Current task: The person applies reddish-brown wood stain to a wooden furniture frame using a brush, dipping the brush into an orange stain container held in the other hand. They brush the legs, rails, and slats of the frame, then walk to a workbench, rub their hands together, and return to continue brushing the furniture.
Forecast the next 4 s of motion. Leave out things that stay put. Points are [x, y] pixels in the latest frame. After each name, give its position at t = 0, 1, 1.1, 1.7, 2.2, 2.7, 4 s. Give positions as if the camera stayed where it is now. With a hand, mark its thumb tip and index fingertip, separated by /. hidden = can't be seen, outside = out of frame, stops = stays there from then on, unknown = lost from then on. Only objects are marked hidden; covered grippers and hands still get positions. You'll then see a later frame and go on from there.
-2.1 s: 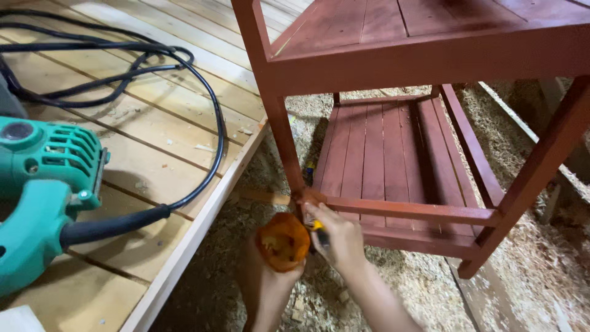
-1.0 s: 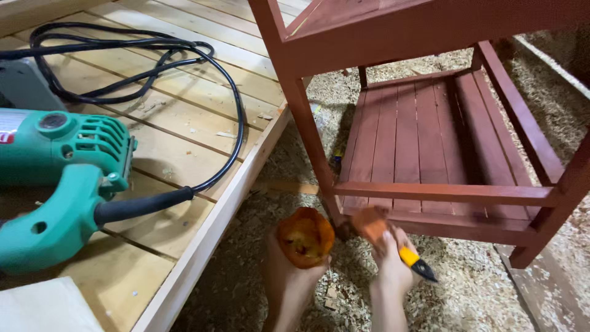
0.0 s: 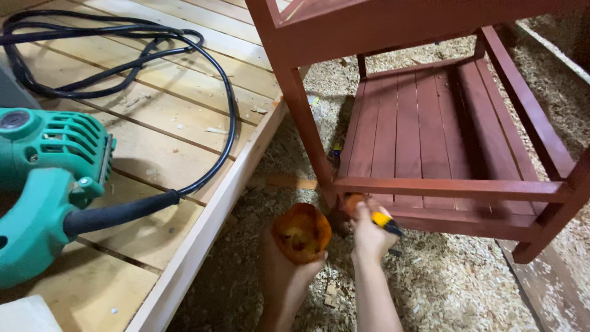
orange stain container: [301, 232] [301, 228] [298, 226] [367, 205] [357, 203] [346, 186] [317, 188]
paintbrush with yellow and black handle: [372, 214] [391, 246] [348, 230] [499, 246] [458, 243] [385, 249] [407, 224]
left hand: [325, 253]/[279, 218] [326, 245]/[280, 211] [323, 243]/[276, 209] [390, 236]/[343, 182] [381, 233]/[333, 178] [369, 206]/[324, 168] [342, 212]/[298, 166]
right hand: [362, 207]/[370, 205] [380, 235]/[377, 221] [353, 240]/[347, 220] [488, 232]/[501, 227] [439, 233]/[451, 220] [386, 235]/[383, 227] [386, 217]/[393, 212]

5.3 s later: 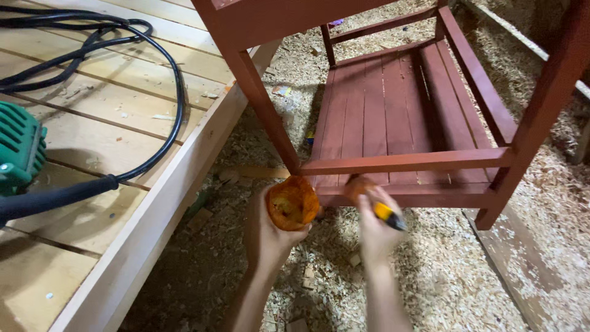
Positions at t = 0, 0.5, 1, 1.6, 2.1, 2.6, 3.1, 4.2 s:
orange stain container: [292, 204] [284, 202] [287, 199] [297, 206] [308, 199] [325, 197] [363, 203] [324, 216]
paintbrush with yellow and black handle: [374, 203] [347, 201] [333, 201] [355, 207] [364, 217] [467, 206] [479, 207] [362, 228]
left hand: [308, 224]/[277, 187] [304, 223]/[266, 188] [307, 222]/[269, 186] [318, 228]/[282, 192] [331, 221]/[289, 183] [343, 220]/[303, 178] [376, 234]/[342, 179] [338, 234]/[314, 186]
right hand: [357, 196]/[368, 188] [337, 197]/[344, 190] [329, 206]/[336, 194] [344, 203]/[350, 192] [364, 212]/[362, 194] [462, 205]/[460, 191] [474, 209]/[474, 195] [342, 235]/[348, 212]

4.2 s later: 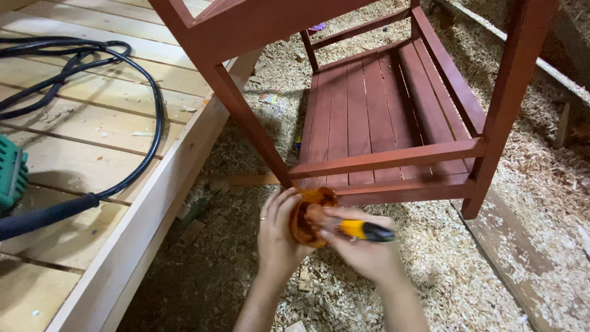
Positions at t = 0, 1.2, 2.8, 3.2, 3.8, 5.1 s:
orange stain container: [310, 217] [299, 214] [338, 211] [314, 206] [265, 201] [262, 198]
paintbrush with yellow and black handle: [347, 226] [347, 223] [421, 226] [420, 242] [296, 235] [313, 224]
left hand: [325, 234]/[297, 189] [311, 230]/[282, 190] [353, 241]/[313, 193] [331, 229]/[290, 188] [288, 217]/[264, 194] [284, 214]/[245, 186]
right hand: [328, 234]/[332, 211] [353, 231]/[338, 216] [418, 224]/[420, 214] [410, 231]/[413, 225] [289, 226]/[286, 211] [316, 230]/[311, 214]

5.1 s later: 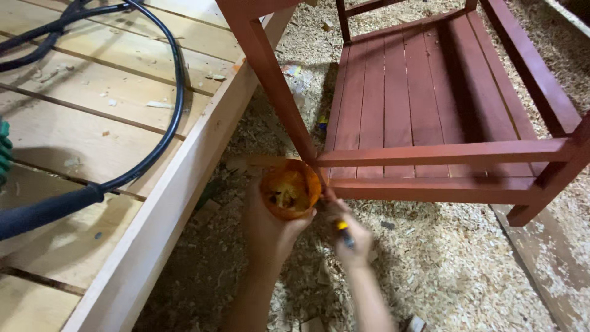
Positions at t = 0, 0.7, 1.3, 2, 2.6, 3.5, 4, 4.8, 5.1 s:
orange stain container: [289, 189] [288, 192] [280, 192] [274, 186] [277, 177] [286, 155] [285, 152] [284, 165] [283, 165]
paintbrush with yellow and black handle: [338, 218] [387, 226] [376, 215] [331, 160] [339, 161] [345, 165] [344, 170] [345, 164] [342, 156]
left hand: [313, 209]/[270, 174] [314, 211]/[274, 176] [306, 212]/[268, 181] [300, 210]/[252, 172] [301, 200]/[258, 158] [318, 174]/[286, 139] [316, 174]/[289, 137] [311, 189]/[271, 151] [308, 189]/[276, 152]
right hand: [341, 225]/[337, 207] [380, 222]/[382, 208] [374, 212]/[381, 199] [324, 158]/[330, 143] [331, 162]/[341, 150] [334, 167]/[342, 156] [333, 165]/[340, 153] [335, 161]/[345, 148] [331, 157]/[342, 143]

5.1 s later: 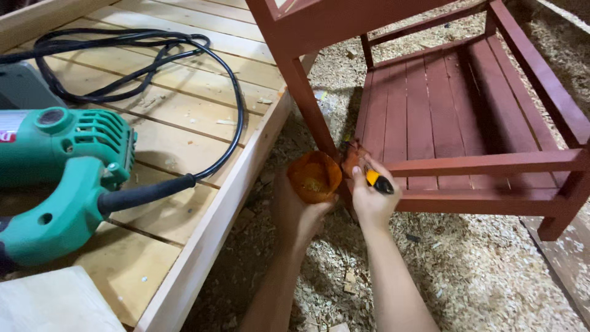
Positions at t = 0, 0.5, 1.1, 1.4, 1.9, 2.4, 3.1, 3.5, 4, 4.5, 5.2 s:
orange stain container: [314, 177] [331, 190] [341, 192] [342, 194] [321, 189] [321, 188] [328, 205] [338, 216] [326, 205] [324, 204] [323, 201]
paintbrush with yellow and black handle: [367, 171] [441, 190] [362, 205] [372, 202] [386, 159] [375, 162] [368, 207] [369, 222] [397, 201] [387, 202] [387, 204]
left hand: [337, 198]/[308, 166] [349, 214]/[315, 169] [352, 212]/[333, 170] [346, 208]/[334, 170] [335, 208]/[300, 169] [337, 209]/[301, 170] [348, 226]/[320, 184] [340, 218]/[331, 193] [340, 224]/[305, 187] [339, 221]/[305, 185] [340, 218]/[305, 185]
right hand: [357, 171]/[367, 159] [422, 189]/[440, 168] [354, 212]/[346, 192] [359, 213]/[356, 195] [375, 157]/[386, 150] [367, 159]/[375, 152] [356, 212]/[360, 201] [352, 226]/[355, 209] [390, 199]/[398, 193] [382, 201]/[389, 198] [383, 195]/[390, 196]

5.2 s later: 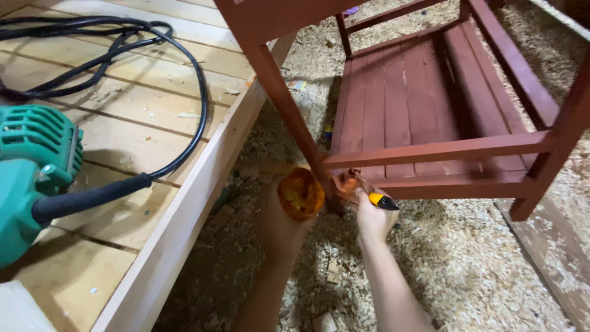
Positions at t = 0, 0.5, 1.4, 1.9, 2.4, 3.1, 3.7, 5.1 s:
orange stain container: [301, 193] [300, 192] [305, 198] [334, 210] [403, 191] [446, 199] [450, 192] [345, 175]
paintbrush with yellow and black handle: [365, 193] [359, 200] [372, 208] [359, 220] [412, 221] [519, 212] [528, 205] [476, 198]
left hand: [318, 209]/[282, 178] [318, 212]/[281, 179] [322, 214]/[292, 180] [347, 224]/[329, 181] [404, 223]/[393, 167] [451, 227]/[429, 167] [465, 220]/[426, 162] [361, 203]/[320, 157]
right hand: [360, 184]/[368, 185] [360, 194]/[361, 193] [364, 202]/[372, 191] [347, 228]/[344, 206] [410, 229]/[394, 207] [520, 220]/[506, 193] [533, 214]/[517, 189] [483, 221]/[452, 190]

